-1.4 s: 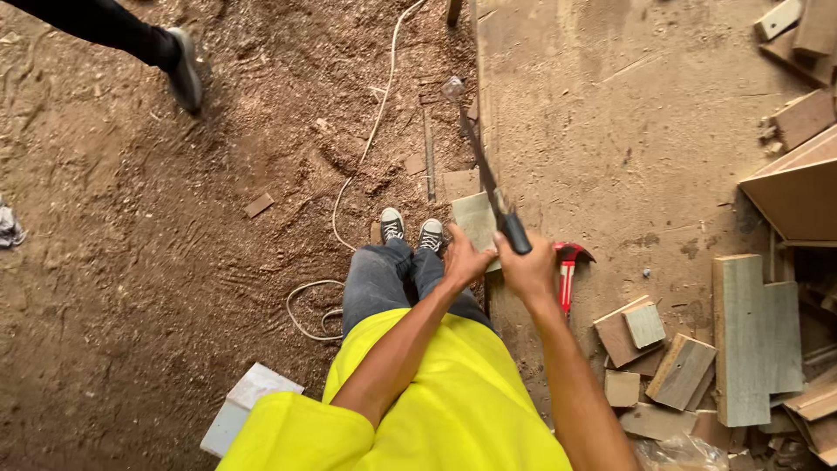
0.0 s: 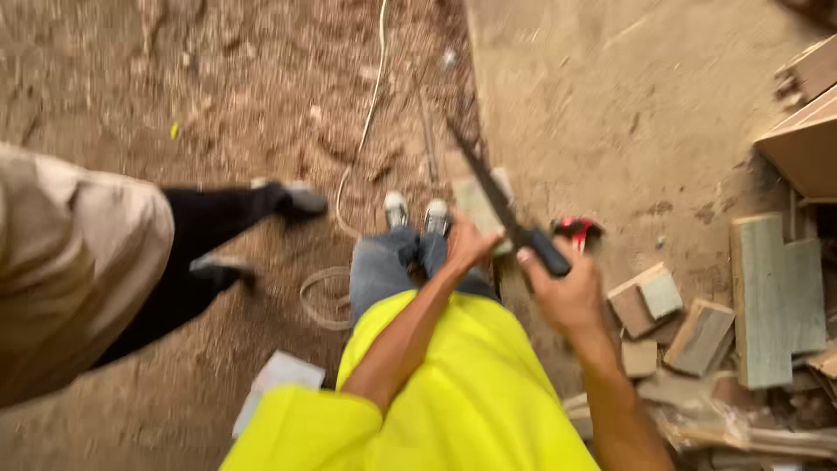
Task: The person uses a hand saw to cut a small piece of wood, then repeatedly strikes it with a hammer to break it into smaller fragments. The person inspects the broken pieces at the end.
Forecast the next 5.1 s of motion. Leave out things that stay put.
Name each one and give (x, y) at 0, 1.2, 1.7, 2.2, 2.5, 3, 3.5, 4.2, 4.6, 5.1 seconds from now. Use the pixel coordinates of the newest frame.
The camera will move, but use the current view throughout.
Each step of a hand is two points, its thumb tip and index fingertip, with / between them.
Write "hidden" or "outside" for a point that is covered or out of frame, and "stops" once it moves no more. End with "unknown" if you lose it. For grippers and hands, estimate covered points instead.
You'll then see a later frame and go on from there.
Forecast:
hand saw with black and orange handle: (500, 204) (512, 233) (516, 224) (544, 260) (542, 238) (502, 184) (502, 181) (502, 187) (502, 191) (527, 202)
small pale green wood board: (483, 207) (467, 215) (473, 217) (471, 201) (473, 204) (474, 207) (471, 206) (473, 209) (469, 209) (483, 207)
left hand: (505, 229)/(461, 205) (485, 230)/(433, 206) (491, 231)/(439, 205) (487, 225)/(446, 208) (489, 227)/(436, 206) (489, 230)/(447, 209) (487, 231)/(444, 212) (491, 227)/(449, 211) (488, 231)/(449, 218) (499, 227)/(446, 206)
right hand: (523, 246)/(533, 247) (520, 287)/(530, 278) (529, 268)/(542, 267) (567, 333)/(593, 321) (567, 300)/(583, 283) (513, 235)/(526, 220) (516, 232)/(528, 218) (527, 236)/(539, 226) (516, 238)/(526, 225) (544, 257)/(555, 245)

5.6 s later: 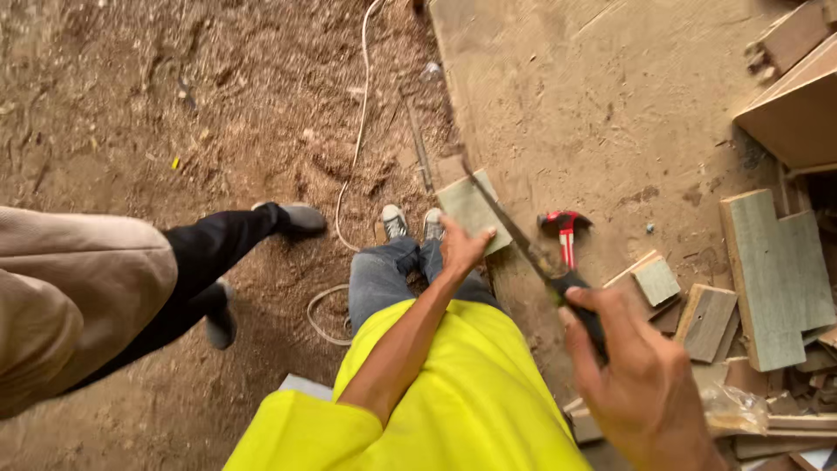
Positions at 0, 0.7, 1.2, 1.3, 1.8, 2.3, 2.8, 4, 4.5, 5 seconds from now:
hand saw with black and orange handle: (527, 246) (511, 231) (513, 223) (513, 221) (530, 242) (503, 223) (561, 270) (647, 229) (643, 151) (643, 151)
small pale green wood board: (473, 211) (482, 227) (479, 219) (479, 219) (487, 223) (482, 232) (499, 239) (587, 230) (524, 151) (551, 146)
red claw hammer: (566, 246) (566, 246) (566, 246) (566, 246) (566, 246) (566, 246) (566, 246) (566, 246) (566, 246) (636, 213)
left hand: (491, 227)/(434, 209) (503, 237)/(442, 214) (496, 237)/(441, 216) (495, 238)/(444, 219) (500, 245)/(448, 223) (501, 243)/(450, 220) (501, 245)/(477, 227) (587, 230)/(583, 197) (512, 148)/(521, 134) (550, 133)/(556, 138)
right hand: (567, 318)/(577, 294) (537, 271)/(552, 246) (542, 269)/(558, 251) (546, 272)/(559, 255) (562, 300)/(579, 279) (520, 252)/(527, 239) (596, 346)/(613, 334) (563, 308)/(579, 310) (493, 263)/(507, 260) (479, 234)/(483, 243)

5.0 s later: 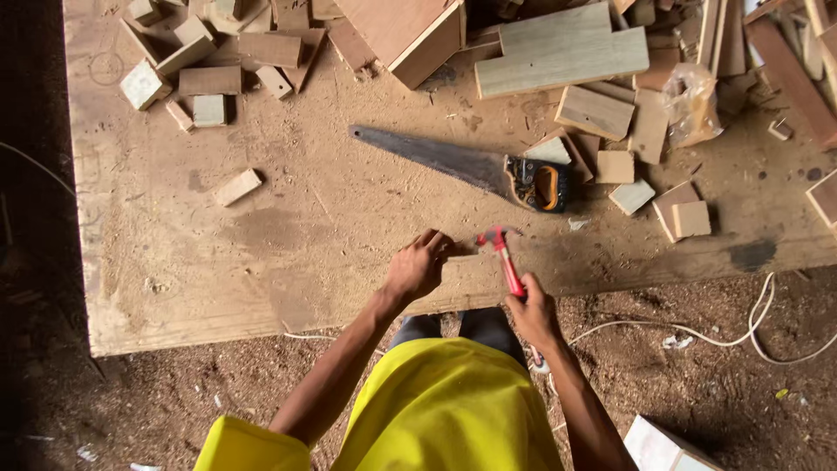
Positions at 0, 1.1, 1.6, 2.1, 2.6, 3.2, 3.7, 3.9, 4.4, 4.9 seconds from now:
small pale green wood board: (455, 250) (455, 246) (448, 250) (482, 247) (498, 256) (498, 252) (501, 255) (500, 254) (496, 255) (489, 254)
red claw hammer: (514, 281) (518, 289) (509, 272) (520, 274) (534, 295) (538, 281) (548, 283) (557, 282) (554, 278) (585, 297)
left hand: (445, 253)/(450, 241) (461, 242)/(457, 240) (444, 244)/(448, 246) (476, 251)/(482, 239) (490, 246)/(499, 236) (493, 238)/(475, 242) (492, 242)/(482, 236) (493, 241)/(491, 238) (488, 236)/(475, 245) (476, 242)/(461, 246)
right hand: (510, 294)/(518, 290) (515, 296)/(516, 305) (495, 279)/(504, 288) (507, 287)/(519, 302) (519, 301)/(523, 312) (522, 296)/(526, 312) (540, 284)/(546, 304) (539, 286)/(533, 288) (539, 290)/(547, 309) (554, 287)/(550, 298)

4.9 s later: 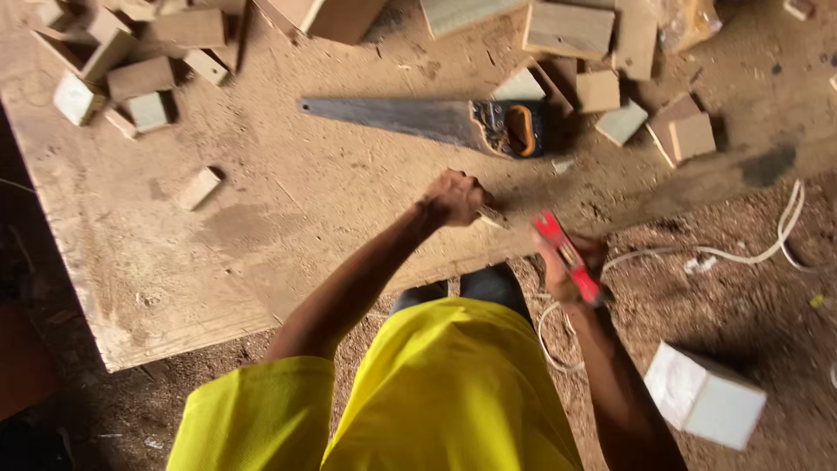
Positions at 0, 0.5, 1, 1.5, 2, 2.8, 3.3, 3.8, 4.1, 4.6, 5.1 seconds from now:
red claw hammer: (569, 258) (546, 235) (526, 247) (555, 260) (523, 242) (531, 250) (520, 256) (539, 232) (573, 261) (531, 231) (522, 233)
left hand: (469, 203)/(455, 210) (473, 197)/(475, 202) (473, 202)/(475, 204) (462, 205)/(453, 208) (475, 205)/(469, 203) (469, 220)/(469, 206) (474, 220)/(482, 212) (467, 207)/(452, 218) (466, 212)/(453, 218) (467, 206)/(457, 209) (464, 206)/(452, 215)
right hand: (547, 245)/(547, 256) (555, 246)/(566, 267) (535, 242)/(543, 260) (532, 246)/(539, 262) (527, 240)/(542, 263) (536, 245)/(544, 260) (515, 249)/(525, 268) (534, 245)/(540, 255) (536, 236)/(539, 246) (528, 236)/(536, 252) (529, 246)/(536, 259)

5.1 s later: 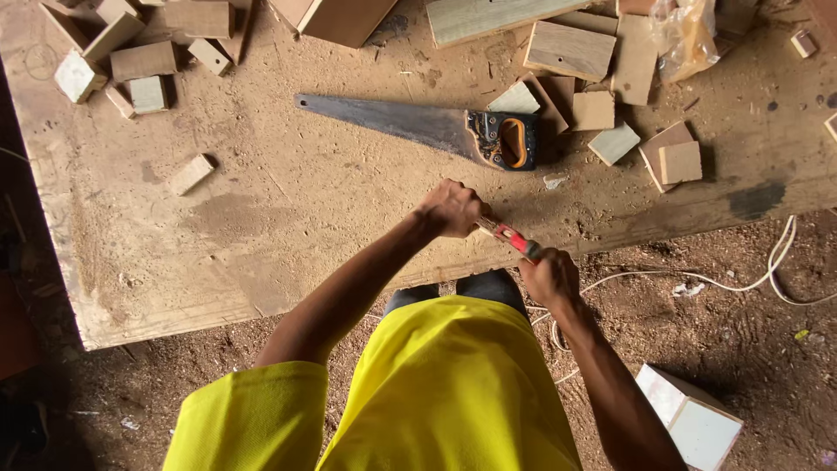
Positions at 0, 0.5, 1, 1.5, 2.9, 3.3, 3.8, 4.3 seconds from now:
small pale green wood board: (481, 221) (479, 222) (481, 219) (493, 234) (490, 241) (492, 237) (480, 233) (504, 205)
red claw hammer: (522, 245) (516, 248) (517, 241) (515, 243) (533, 253) (535, 244) (518, 231) (546, 230)
left hand: (467, 213)/(454, 221) (479, 214)/(469, 208) (483, 253)/(515, 195) (523, 267)/(517, 201) (501, 253)/(527, 234) (495, 242)/(527, 225) (490, 270)/(501, 209) (506, 177)/(489, 186)
right hand: (528, 258)/(534, 272) (521, 245)/(534, 266) (522, 244)/(528, 264) (519, 246)/(528, 261) (522, 180)/(538, 158) (535, 215)/(530, 215) (507, 246)/(514, 244) (541, 237)/(544, 256)

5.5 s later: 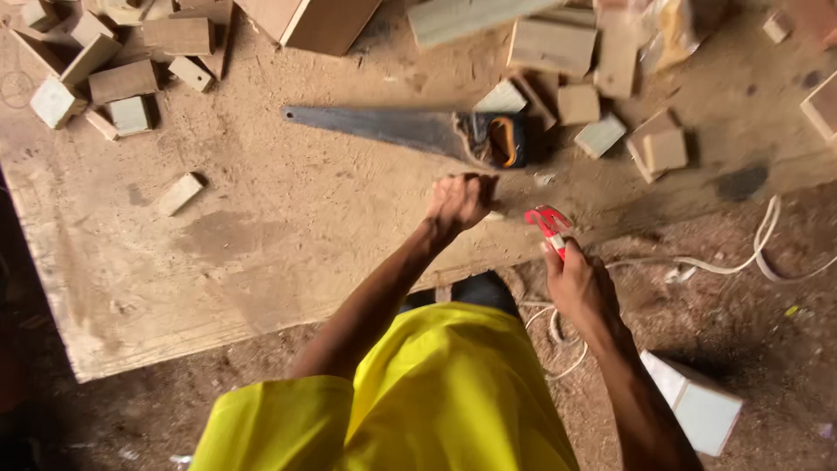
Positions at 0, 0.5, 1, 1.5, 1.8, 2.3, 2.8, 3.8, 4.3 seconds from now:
small pale green wood board: (488, 211) (485, 211) (484, 215) (493, 212) (488, 213) (488, 215) (488, 206) (491, 228) (490, 216)
red claw hammer: (556, 242) (566, 236) (577, 248) (548, 240) (536, 242) (542, 239) (564, 231) (563, 261) (579, 277)
left hand: (494, 202)/(477, 177) (490, 181)/(472, 190) (490, 183)/(476, 191) (493, 182)/(472, 191) (491, 185)/(476, 188) (486, 180)/(471, 191) (487, 179)/(470, 186) (497, 192)/(482, 196) (490, 184)/(477, 200)
right hand: (543, 242)/(555, 253) (553, 241)/(554, 250) (563, 250)/(561, 238) (541, 246)/(551, 255) (535, 250)/(535, 229) (537, 249)/(544, 254) (546, 245)/(546, 262) (548, 263)/(547, 253) (563, 303)/(583, 265)

